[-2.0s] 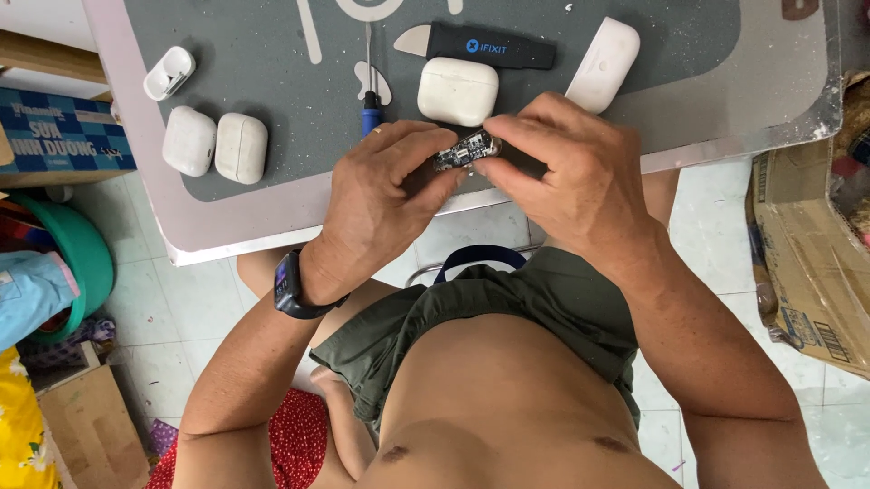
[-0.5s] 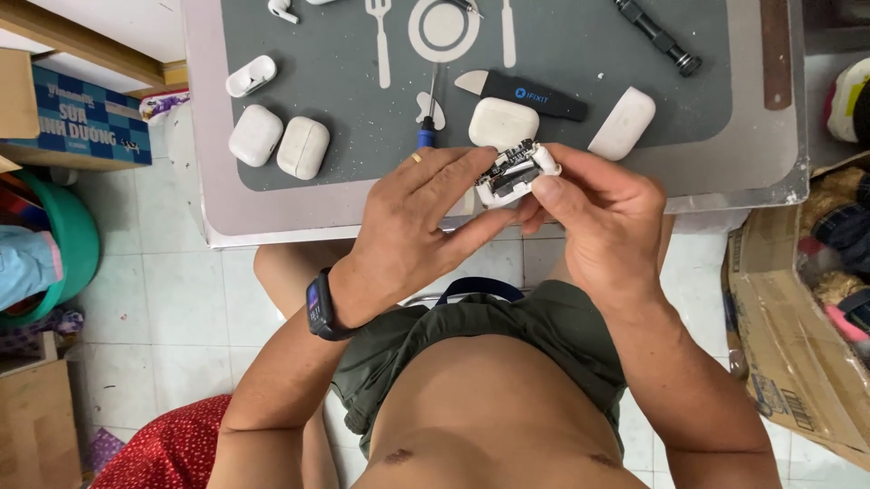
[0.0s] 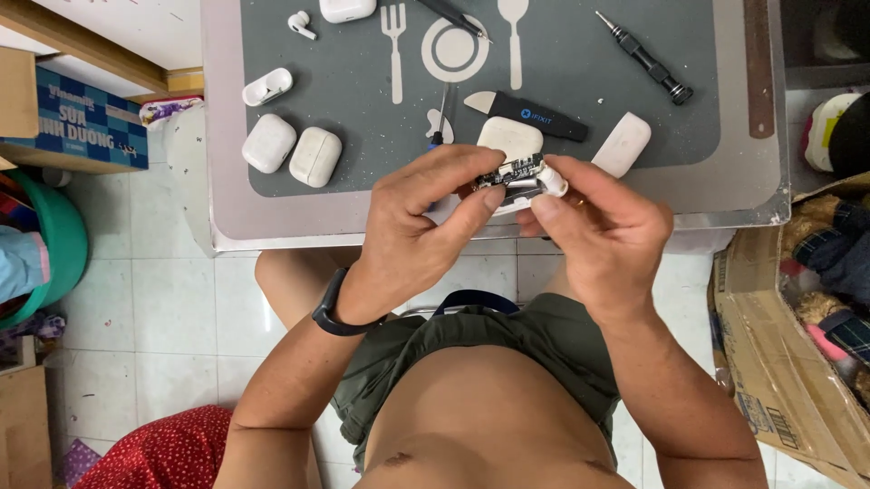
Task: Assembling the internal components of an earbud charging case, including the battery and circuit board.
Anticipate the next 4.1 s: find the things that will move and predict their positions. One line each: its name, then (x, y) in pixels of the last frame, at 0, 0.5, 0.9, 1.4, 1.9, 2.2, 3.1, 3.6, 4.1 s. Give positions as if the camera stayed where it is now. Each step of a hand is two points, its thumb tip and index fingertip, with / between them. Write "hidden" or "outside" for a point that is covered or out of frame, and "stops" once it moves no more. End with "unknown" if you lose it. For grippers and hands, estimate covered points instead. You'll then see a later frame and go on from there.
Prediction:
white inner case assembly with circuit board: (519, 182) (524, 166) (527, 161) (537, 157) (524, 196) (527, 199) (524, 192) (538, 195) (527, 205)
left hand: (495, 189)/(501, 162) (490, 175)/(491, 140) (496, 176)/(499, 144) (505, 186)/(513, 161) (503, 215)/(512, 186) (500, 212)/(516, 183) (518, 218)/(519, 172) (523, 223)/(520, 191) (515, 236)/(506, 197)
right hand: (535, 202)/(549, 158) (533, 191)/(548, 144) (539, 182)/(548, 139) (542, 169)/(548, 135) (536, 211)/(533, 167) (539, 213)/(529, 173) (531, 212)/(531, 168) (552, 210)/(546, 151) (549, 220)/(546, 153)

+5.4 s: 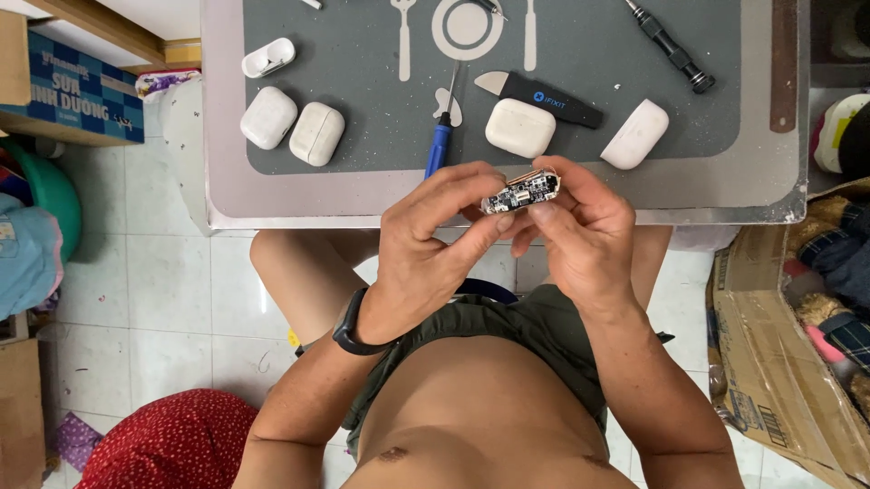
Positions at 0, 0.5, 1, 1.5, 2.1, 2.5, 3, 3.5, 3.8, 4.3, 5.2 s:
white inner case assembly with circuit board: (521, 192) (519, 205) (511, 217) (518, 209) (536, 222) (539, 231) (534, 240) (534, 229) (522, 221) (517, 221) (511, 222)
left hand: (506, 215)/(501, 188) (501, 224)/(498, 203) (501, 235)/(499, 217) (516, 233)/(514, 198) (520, 244)/(528, 210) (528, 233)/(554, 208) (528, 251)/(537, 224) (528, 243)/(527, 204) (527, 237)/(515, 203) (523, 236)/(509, 199) (497, 229)/(492, 201)
right hand: (533, 205)/(536, 164) (530, 216)/(539, 184) (533, 221)/(535, 190) (522, 242)/(523, 184) (545, 233)/(532, 193) (543, 243)/(550, 183) (542, 242)/(548, 172) (540, 232)/(542, 188) (542, 225)/(528, 189) (536, 229)/(524, 188) (532, 212)/(526, 185)

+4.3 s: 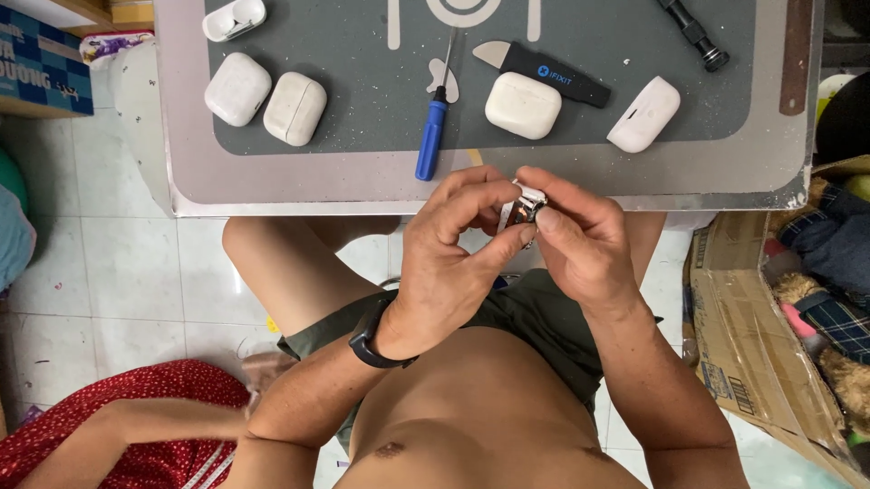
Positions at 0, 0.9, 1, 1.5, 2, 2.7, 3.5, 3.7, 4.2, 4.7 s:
white inner case assembly with circuit board: (523, 209) (516, 209) (517, 205) (521, 201) (515, 195) (510, 209) (507, 222) (504, 227) (502, 223) (513, 227)
left hand: (532, 226)/(519, 186) (503, 218)/(498, 187) (500, 235)/(494, 201) (523, 239)/(498, 212) (504, 220)/(488, 206) (495, 242)/(498, 202) (496, 242)/(506, 213) (492, 241)/(504, 214) (501, 243)/(497, 225) (523, 269)/(508, 222)
right hand: (540, 216)/(528, 172) (537, 198)/(530, 169) (534, 197)/(532, 169) (528, 193)/(538, 164) (525, 193)/(539, 163) (515, 232)/(552, 170) (517, 229)/(533, 177) (512, 239)/(542, 171) (518, 241)/(539, 172) (540, 235)/(562, 153)

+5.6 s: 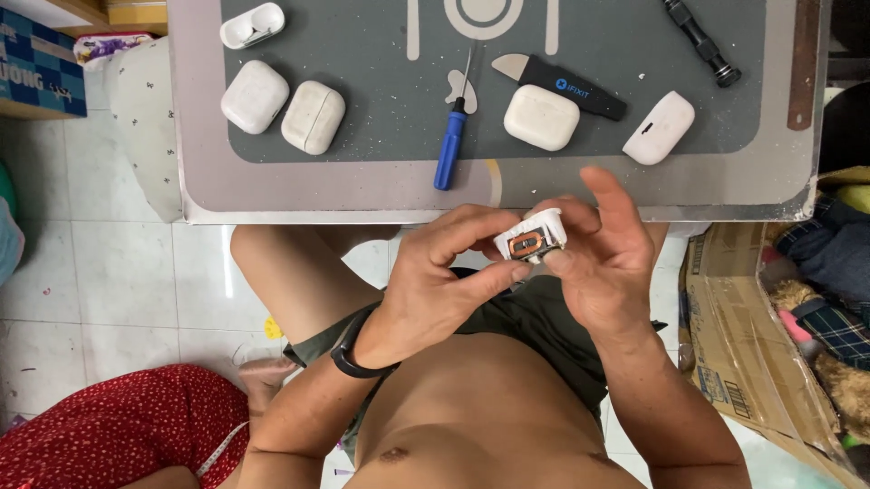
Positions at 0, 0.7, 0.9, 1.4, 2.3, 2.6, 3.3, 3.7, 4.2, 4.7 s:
white inner case assembly with circuit board: (531, 239) (519, 239) (510, 243) (502, 295) (490, 214) (490, 208) (475, 210) (468, 209) (414, 130) (489, 187)
white hollow outer case shell: (659, 128) (659, 128) (659, 128) (659, 128) (659, 128) (654, 126) (582, 184) (581, 197) (651, 237) (560, 196)
left hand: (528, 269)/(521, 217) (506, 238)/(515, 226) (496, 243)/(512, 230) (499, 292)/(513, 286) (488, 202)/(491, 233) (485, 201)/(491, 216) (469, 206)/(482, 198) (461, 202)/(469, 190) (420, 129)/(412, 116) (493, 183)/(499, 182)
right hand: (545, 262)/(589, 169) (530, 248)/(554, 182) (528, 256)/(542, 197) (518, 305)/(512, 262) (644, 165)/(710, 100) (635, 158)/(680, 101) (631, 191)/(577, 161) (578, 266)/(638, 163) (668, 296)/(693, 164) (534, 228)/(585, 160)

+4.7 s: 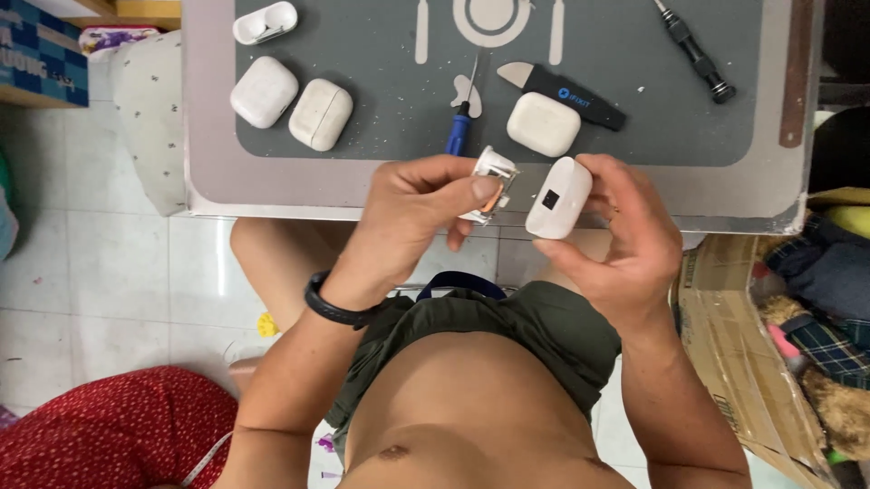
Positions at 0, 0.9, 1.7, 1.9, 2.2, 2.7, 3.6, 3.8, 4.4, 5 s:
white inner case assembly with circuit board: (491, 186) (482, 195) (492, 209) (494, 210) (493, 211) (490, 210) (499, 222) (501, 219) (517, 224) (517, 229)
white hollow outer case shell: (559, 198) (524, 205) (517, 218) (517, 219) (516, 221) (512, 219) (520, 227) (524, 223) (539, 225) (541, 228)
left hand: (495, 182)/(500, 183) (482, 190)/(488, 187) (495, 205)/(500, 203) (503, 210)/(503, 205) (501, 209)/(508, 204) (498, 202)/(504, 198) (503, 220)/(507, 210) (508, 219)/(501, 205) (518, 234)/(515, 213) (523, 239)/(509, 201)
right hand: (533, 230)/(584, 164) (507, 227)/(550, 184) (500, 239)/(542, 196) (498, 239)/(539, 200) (500, 242)/(537, 201) (495, 234)/(530, 202) (498, 250)/(528, 199) (517, 248)/(539, 196) (543, 244)/(555, 191) (545, 243)/(554, 187)

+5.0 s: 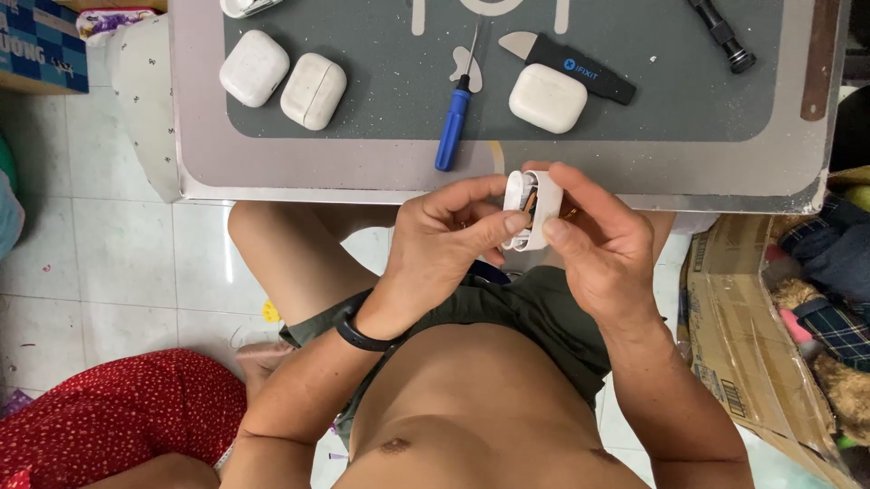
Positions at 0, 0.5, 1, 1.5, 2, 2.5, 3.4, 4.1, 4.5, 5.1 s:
white inner case assembly with circuit board: (519, 211) (536, 202) (525, 202) (524, 208) (520, 209) (520, 200) (528, 187) (536, 185) (546, 186) (534, 188)
white hollow outer case shell: (544, 209) (558, 202) (545, 204) (544, 206) (541, 209) (539, 198) (546, 183) (554, 183) (561, 187) (551, 193)
left hand: (525, 221)/(511, 182) (533, 249)/(531, 195) (521, 216)/(520, 192) (525, 219)/(536, 179) (527, 228)/(528, 197) (519, 212)/(513, 177) (521, 215)/(524, 183) (530, 215)/(536, 185) (539, 218)/(547, 187) (541, 217)/(545, 171)
right hand: (548, 225)/(558, 167) (562, 218)/(573, 157) (546, 225)/(564, 169) (547, 222)/(561, 166) (541, 222)/(560, 163) (534, 216)/(558, 166) (532, 206)/(555, 156) (542, 206)/(560, 150) (550, 205)/(560, 154) (564, 201)/(564, 148)

